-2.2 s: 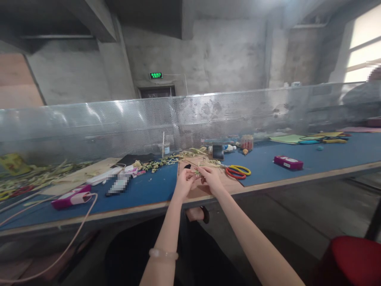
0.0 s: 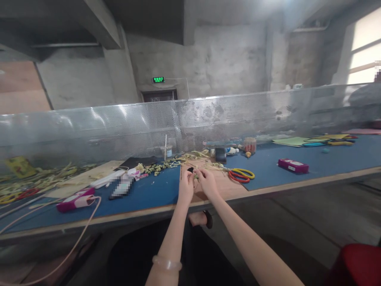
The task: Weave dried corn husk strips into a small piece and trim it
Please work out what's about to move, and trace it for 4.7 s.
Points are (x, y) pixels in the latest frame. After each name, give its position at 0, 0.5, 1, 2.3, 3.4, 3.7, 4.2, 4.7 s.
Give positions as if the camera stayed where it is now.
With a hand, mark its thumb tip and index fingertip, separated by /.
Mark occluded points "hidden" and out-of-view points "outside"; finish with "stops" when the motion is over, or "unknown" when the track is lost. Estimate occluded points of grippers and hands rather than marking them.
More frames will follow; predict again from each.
small woven corn husk piece: (195, 175) (196, 176) (197, 177) (194, 179) (188, 172) (197, 166) (202, 170) (197, 172)
left hand: (193, 174)/(193, 178) (195, 175)/(194, 179) (195, 172)/(195, 176) (196, 181)/(197, 178) (189, 170)/(191, 170) (195, 169)/(197, 167) (198, 173)/(199, 175) (198, 174)/(198, 173)
right hand: (197, 171)/(194, 173) (198, 170)/(195, 174) (199, 170)/(197, 175) (212, 158)/(212, 160) (202, 158)/(201, 159) (199, 166)/(197, 167) (211, 163)/(210, 163) (218, 162)/(217, 156)

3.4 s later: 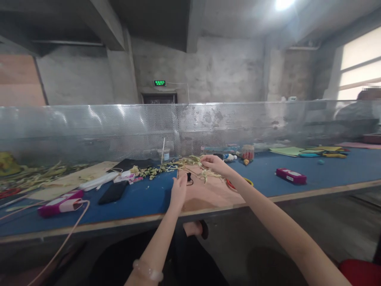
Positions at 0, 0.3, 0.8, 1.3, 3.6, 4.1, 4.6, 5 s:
small woven corn husk piece: (186, 178) (196, 172) (201, 176) (195, 179) (199, 184) (200, 184) (196, 180) (195, 182)
left hand: (187, 176)/(189, 176) (194, 175)/(195, 173) (196, 180)/(198, 181) (196, 180)/(196, 180) unknown
right hand: (202, 164)/(200, 165) (198, 172)/(196, 173) (210, 170)/(210, 170) (218, 169)/(216, 163) (200, 181)/(199, 185) (202, 180)/(201, 183) (202, 184)/(203, 188) (203, 178)/(204, 183)

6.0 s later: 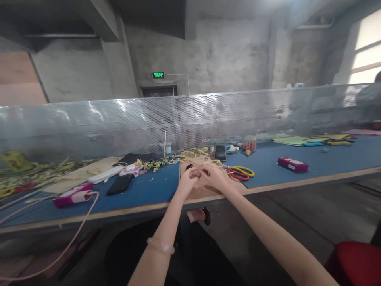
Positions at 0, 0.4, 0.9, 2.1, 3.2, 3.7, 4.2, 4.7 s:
left hand: (199, 178)/(200, 170) (198, 177)/(200, 173) stops

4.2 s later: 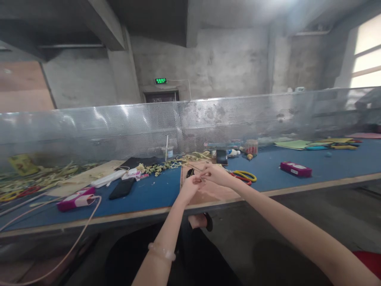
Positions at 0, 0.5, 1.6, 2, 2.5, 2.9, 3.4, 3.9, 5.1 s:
right hand: (203, 176)/(200, 179) (204, 176)/(202, 179) (203, 182)/(204, 183) (203, 185)/(205, 184) (205, 187)/(206, 185) (204, 184)/(205, 184) (205, 184)/(205, 186) (204, 181)/(207, 186) unknown

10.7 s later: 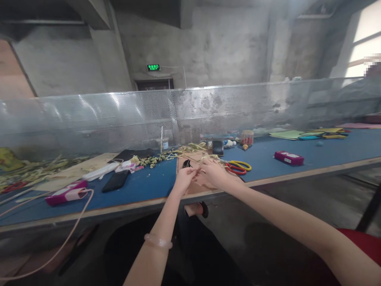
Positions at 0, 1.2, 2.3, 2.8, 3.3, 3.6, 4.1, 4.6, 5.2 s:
small woven corn husk piece: (198, 169) (189, 169) (198, 163) (196, 160) (200, 162) (197, 162) (194, 164) (194, 166) (194, 162)
left hand: (199, 171)/(200, 172) (186, 171)/(185, 167) (194, 166)/(194, 163) (194, 161)/(194, 159) (198, 162)/(196, 161) (195, 161)/(193, 159) (193, 169)/(198, 159) (195, 172)/(198, 163) (195, 169)/(195, 159)
right hand: (202, 172)/(200, 173) (206, 169)/(205, 169) (202, 164)/(201, 163) (202, 159)/(201, 157) (202, 159)/(201, 158) (201, 159)/(200, 158) (201, 164)/(199, 163) (199, 166)/(197, 164) (196, 161)/(195, 160)

